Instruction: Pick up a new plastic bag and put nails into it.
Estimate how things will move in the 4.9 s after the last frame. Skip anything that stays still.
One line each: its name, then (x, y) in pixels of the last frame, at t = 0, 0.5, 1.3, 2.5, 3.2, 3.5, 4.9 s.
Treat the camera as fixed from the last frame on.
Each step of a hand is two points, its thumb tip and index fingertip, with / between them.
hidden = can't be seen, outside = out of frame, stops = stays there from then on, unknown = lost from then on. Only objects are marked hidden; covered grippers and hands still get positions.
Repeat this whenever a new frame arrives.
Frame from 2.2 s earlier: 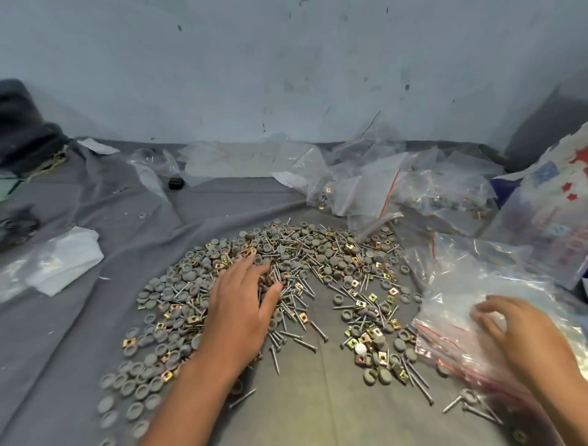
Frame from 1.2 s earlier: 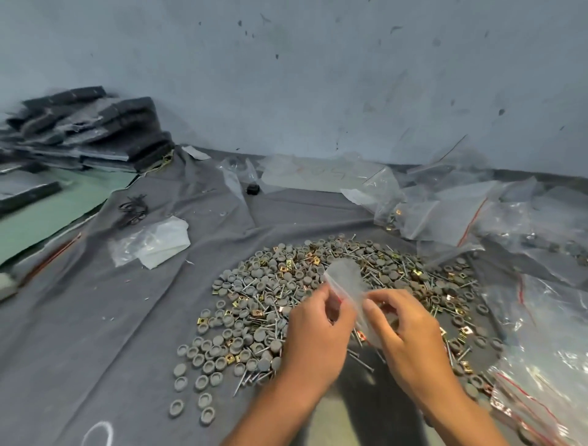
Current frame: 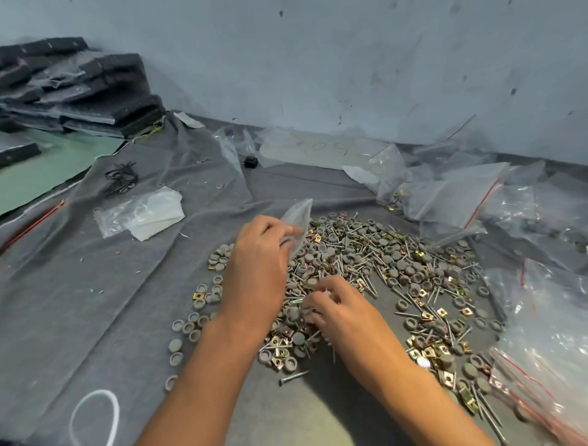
clear zip bag with red seal: (296, 225) (325, 259) (338, 275) (328, 256) (337, 269) (333, 251) (315, 222)
left hand: (290, 240)/(297, 227) (348, 290)/(348, 263) (369, 304)/(363, 266) (346, 280)/(341, 243) (357, 294)/(351, 251) (349, 275)/(336, 233) (335, 239)/(316, 207)
right hand: (303, 319)/(305, 308) (387, 279)/(376, 276) (385, 287)/(370, 276) (359, 315)/(356, 304) (373, 279)/(374, 269) (363, 301)/(359, 287) (379, 304)/(374, 309)

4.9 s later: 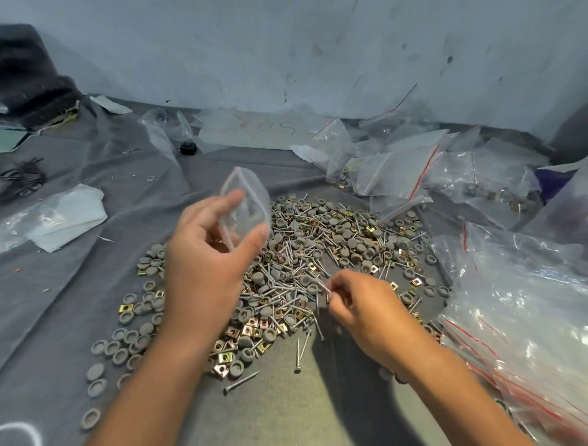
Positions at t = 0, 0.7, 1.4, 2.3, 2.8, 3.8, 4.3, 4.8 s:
clear zip bag with red seal: (245, 208) (297, 258) (293, 254) (297, 260) (292, 257) (297, 261) (289, 255) (290, 256)
silver nail: (298, 355) (298, 355) (298, 355) (307, 276) hidden hidden hidden hidden
left hand: (265, 226)/(243, 191) (309, 283)/(298, 235) (302, 281)/(290, 233) (307, 287)/(299, 241) (302, 283)/(291, 236) (312, 287)/(301, 241) (301, 279)/(290, 232) (301, 279)/(290, 232)
right hand: (328, 289)/(323, 294) (313, 267)/(318, 259) (305, 343)/(304, 340) (308, 282)/(310, 262) (302, 322)/(305, 317) (313, 265)/(314, 253) (305, 312)/(301, 297) (307, 309)/(305, 303)

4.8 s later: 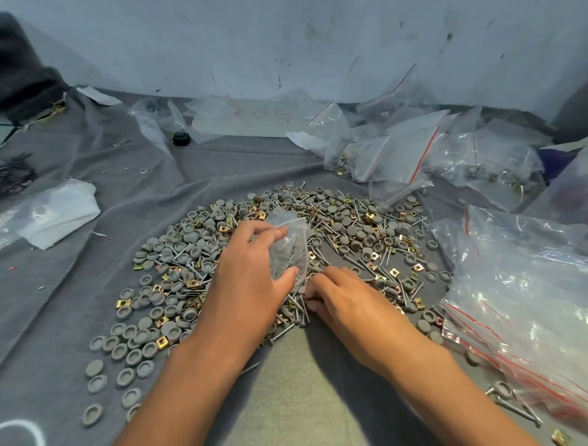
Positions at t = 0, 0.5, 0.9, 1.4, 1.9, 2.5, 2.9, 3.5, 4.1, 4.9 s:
clear zip bag with red seal: (288, 245) (294, 246) (286, 243) (279, 240) (278, 239) (282, 240) (288, 240) (278, 239) (266, 234) (273, 236)
left hand: (300, 268)/(287, 220) (308, 277)/(299, 231) (297, 264)/(284, 218) (289, 259)/(274, 214) (289, 257)/(275, 213) (294, 263)/(281, 215) (297, 272)/(292, 226) (285, 260)/(274, 215) (272, 248)/(260, 208) (278, 249)/(267, 210)
right hand: (307, 298)/(305, 292) (311, 251)/(308, 234) (304, 267)/(308, 265) (293, 298)/(292, 296) (286, 309)/(275, 309) (299, 272)/(298, 266) (297, 263)/(299, 257) (280, 303)/(278, 284) (281, 307)/(264, 311) (252, 335)/(252, 321)

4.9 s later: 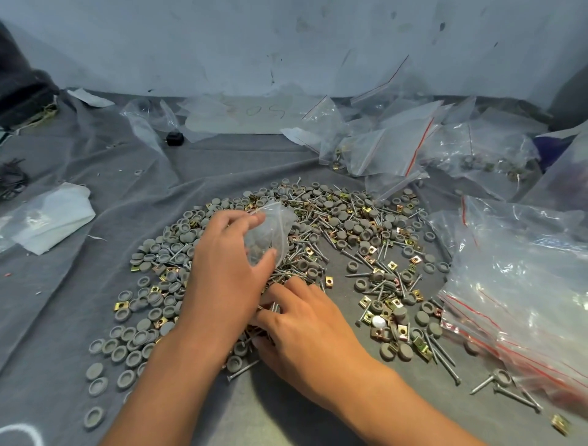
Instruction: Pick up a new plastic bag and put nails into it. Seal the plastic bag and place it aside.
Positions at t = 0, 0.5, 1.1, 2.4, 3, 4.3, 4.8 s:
clear zip bag with red seal: (269, 233) (269, 233) (289, 246) (319, 256) (309, 270) (409, 134) (419, 160)
clear zip bag with red seal: hidden hidden hidden (538, 209) (538, 209) hidden (520, 226)
left hand: (275, 246)/(262, 207) (275, 248)/(262, 209) (301, 271)/(292, 223) (300, 231)/(272, 201) (305, 257)/(287, 226) (238, 213)/(252, 199) (249, 214)/(264, 202)
right hand: (251, 333)/(251, 318) (275, 313)/(278, 305) (311, 241)/(308, 234) (365, 210)/(381, 189) (325, 229)/(321, 232) (451, 107)/(432, 108) (479, 221)/(487, 205)

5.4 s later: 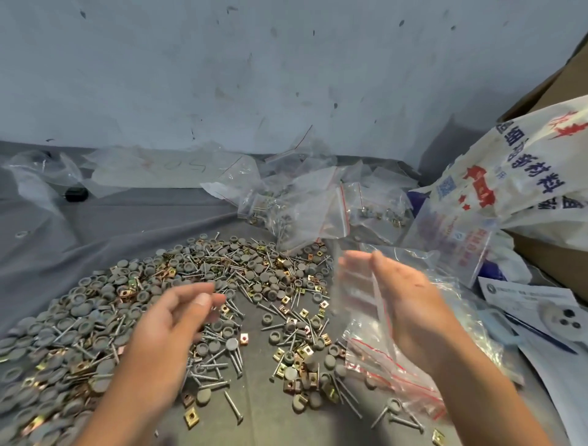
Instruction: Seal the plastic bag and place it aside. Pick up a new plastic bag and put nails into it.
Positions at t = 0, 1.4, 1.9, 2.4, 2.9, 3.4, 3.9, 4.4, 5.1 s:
clear zip bag with red seal: (363, 290) (198, 310) (213, 313) (196, 298) (211, 310) (209, 314) (205, 321) (182, 309) (150, 309)
silver nail: hidden hidden hidden hidden hidden hidden hidden (264, 383) (235, 347)
left hand: (206, 293)/(216, 286) (228, 332)/(228, 328) (220, 322)/(221, 326) (181, 317)/(188, 311) (191, 328)/(207, 311) (204, 330)/(215, 308) (224, 346)/(231, 308) (186, 309)/(192, 280) (148, 306)/(152, 286)
right hand: (372, 253)/(340, 259) (229, 318)/(241, 304) (225, 316)/(243, 307) (226, 342)/(240, 342) (234, 359)/(234, 340) (250, 329)/(241, 318) (232, 319)/(229, 312) (241, 352)/(247, 331) (205, 387)/(212, 382)

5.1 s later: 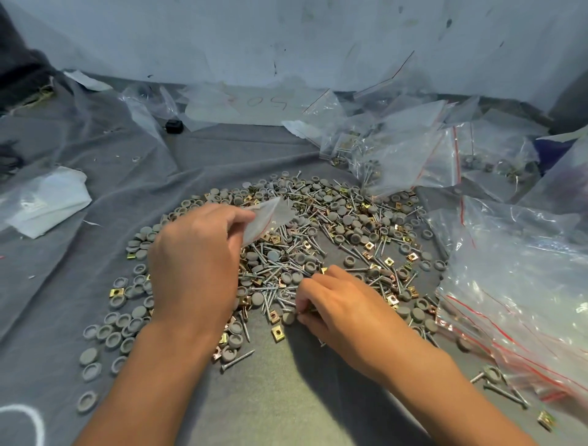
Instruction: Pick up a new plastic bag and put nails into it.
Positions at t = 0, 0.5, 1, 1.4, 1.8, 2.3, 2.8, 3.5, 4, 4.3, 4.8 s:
clear zip bag with red seal: (266, 219) (292, 254) (288, 242) (265, 232) (276, 236) (285, 242) (277, 236) (277, 238) (280, 246) (283, 247) (277, 240)
silver nail: (330, 278) (312, 239) hidden hidden hidden hidden hidden hidden hidden hidden hidden
silver nail: hidden hidden hidden (295, 298) (295, 247) hidden hidden hidden hidden hidden hidden
silver nail: hidden hidden hidden hidden hidden hidden hidden (297, 297) (298, 246) hidden hidden
left hand: (247, 227)/(251, 208) (292, 277)/(290, 229) (283, 256)/(278, 213) (255, 253)/(257, 216) (268, 254)/(275, 210) (286, 265)/(291, 217) (275, 255)/(278, 209) (274, 253)/(277, 207) (278, 267)/(287, 218) (281, 269)/(291, 220) (276, 257)/(278, 213)
right hand: (294, 311)/(300, 307) (308, 249)/(308, 242) (309, 255)/(310, 240) (293, 300)/(298, 288) (301, 253)/(298, 253) (300, 255)/(301, 235) (317, 297)/(308, 280) (290, 308)/(289, 290) (299, 251)/(296, 243) (288, 260)/(297, 249) (287, 289)/(292, 278)

